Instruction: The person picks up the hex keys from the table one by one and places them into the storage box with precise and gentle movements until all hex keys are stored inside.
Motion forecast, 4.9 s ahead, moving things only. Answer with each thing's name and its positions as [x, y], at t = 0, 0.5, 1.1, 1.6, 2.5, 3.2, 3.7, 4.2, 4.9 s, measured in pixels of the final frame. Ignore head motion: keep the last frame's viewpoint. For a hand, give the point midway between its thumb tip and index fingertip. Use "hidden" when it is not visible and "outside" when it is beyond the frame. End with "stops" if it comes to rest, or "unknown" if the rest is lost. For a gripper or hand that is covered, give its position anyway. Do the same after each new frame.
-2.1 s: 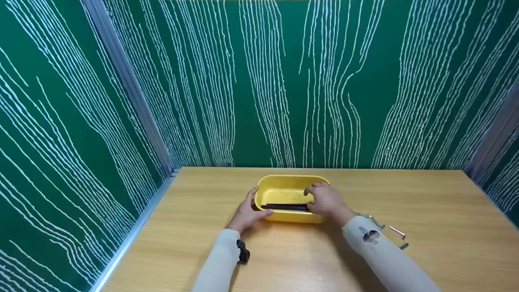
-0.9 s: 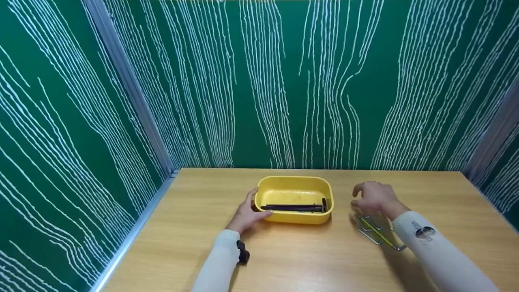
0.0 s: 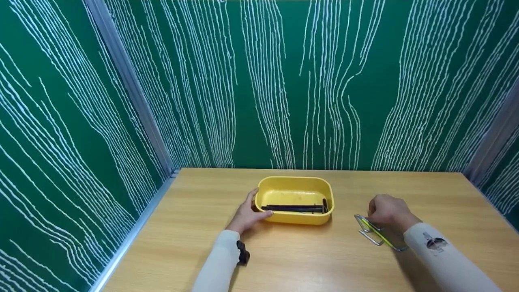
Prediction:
small silver hex key: hidden hidden hidden hidden [365, 208] [355, 197] [346, 193] [333, 191] [319, 191]
right hand: [380, 218] [381, 218] [380, 218] [382, 220] [377, 209] [366, 197] [356, 193] [345, 189] [330, 190]

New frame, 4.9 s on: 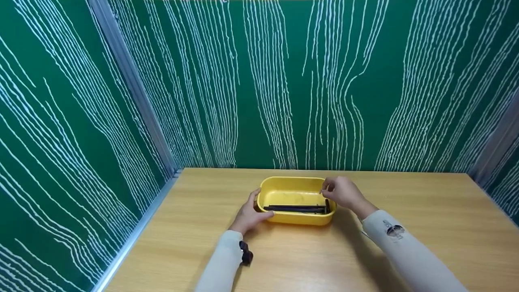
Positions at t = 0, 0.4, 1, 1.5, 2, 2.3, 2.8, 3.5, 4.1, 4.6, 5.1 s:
small silver hex key: [322, 191] [317, 193] [311, 196] [307, 201] [307, 208] [308, 209] [308, 210] [308, 210] [309, 212] [309, 212] [314, 212]
right hand: [333, 191] [328, 193] [323, 196] [317, 201] [319, 205] [320, 207] [320, 207] [321, 208] [321, 207] [319, 201] [333, 193]

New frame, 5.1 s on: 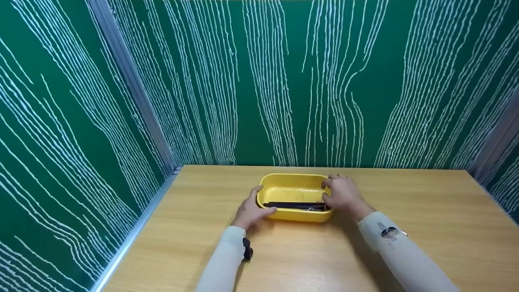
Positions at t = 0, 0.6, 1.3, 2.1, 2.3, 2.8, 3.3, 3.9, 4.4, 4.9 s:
medium silver hex key: [377, 224] [377, 224] [377, 224] [377, 224] [377, 222] [375, 221] [373, 215] [366, 203] [353, 195] [341, 192]
right hand: [333, 190] [349, 188] [371, 206] [390, 223] [391, 225] [391, 224] [390, 222] [381, 211] [369, 201] [356, 198]

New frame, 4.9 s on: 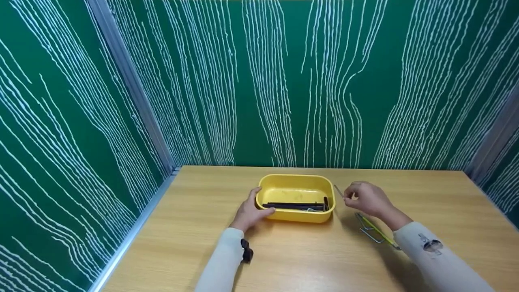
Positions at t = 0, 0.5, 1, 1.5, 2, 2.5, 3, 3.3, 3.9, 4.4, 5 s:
medium silver hex key: [340, 192] [331, 193] [321, 195] [315, 200] [314, 202] [312, 203] stops
right hand: [355, 198] [345, 198] [336, 199] [330, 203] [328, 205] [326, 205] [326, 206] [327, 205] [325, 205] [323, 204] [326, 193]

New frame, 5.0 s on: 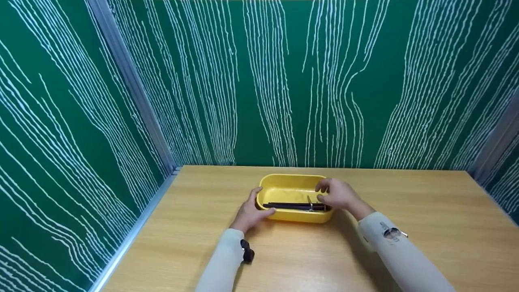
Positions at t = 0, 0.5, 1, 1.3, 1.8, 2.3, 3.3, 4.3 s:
long yellow hex key: [402, 243] [402, 243] [402, 243] [402, 243] [402, 243] [383, 234] [382, 229] [383, 223]
right hand: [327, 193] [340, 195] [356, 197] [365, 205] [372, 216] [377, 223] [377, 215] [375, 209]

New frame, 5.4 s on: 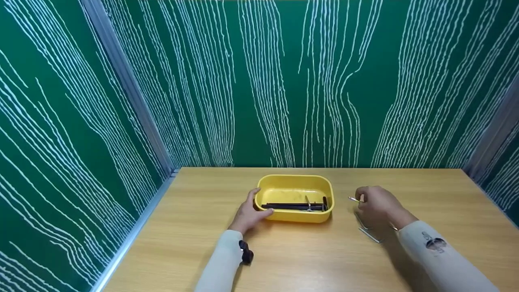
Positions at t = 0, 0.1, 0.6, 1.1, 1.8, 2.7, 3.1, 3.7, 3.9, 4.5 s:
long yellow hex key: [360, 201] [359, 200] [355, 197] [348, 194] [338, 192] [315, 191] [310, 193] [302, 195] [299, 197] [297, 200]
right hand: [369, 202] [369, 202] [366, 198] [359, 194] [347, 193] [323, 192] [314, 193] [306, 195] [304, 197] [305, 200]

